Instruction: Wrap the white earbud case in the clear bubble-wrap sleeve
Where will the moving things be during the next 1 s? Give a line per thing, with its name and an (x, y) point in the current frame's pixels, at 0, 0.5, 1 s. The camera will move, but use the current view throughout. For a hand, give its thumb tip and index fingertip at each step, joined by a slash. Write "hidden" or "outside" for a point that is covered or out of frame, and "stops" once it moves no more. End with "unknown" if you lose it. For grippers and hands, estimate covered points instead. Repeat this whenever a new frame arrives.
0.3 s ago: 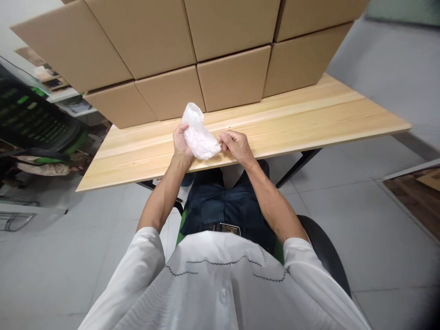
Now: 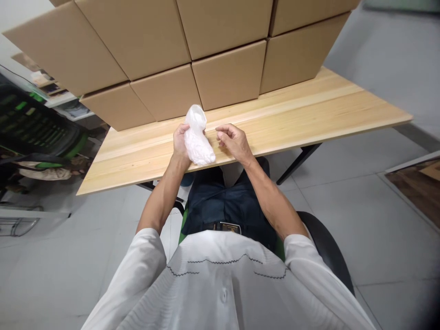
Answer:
clear bubble-wrap sleeve with white earbud case: (198, 138) (200, 140) (208, 144)
left hand: (190, 119)/(195, 125) (194, 122)/(201, 125) (203, 128)/(210, 124)
right hand: (216, 131)/(216, 132) (219, 132)/(214, 122) (220, 127)/(215, 125)

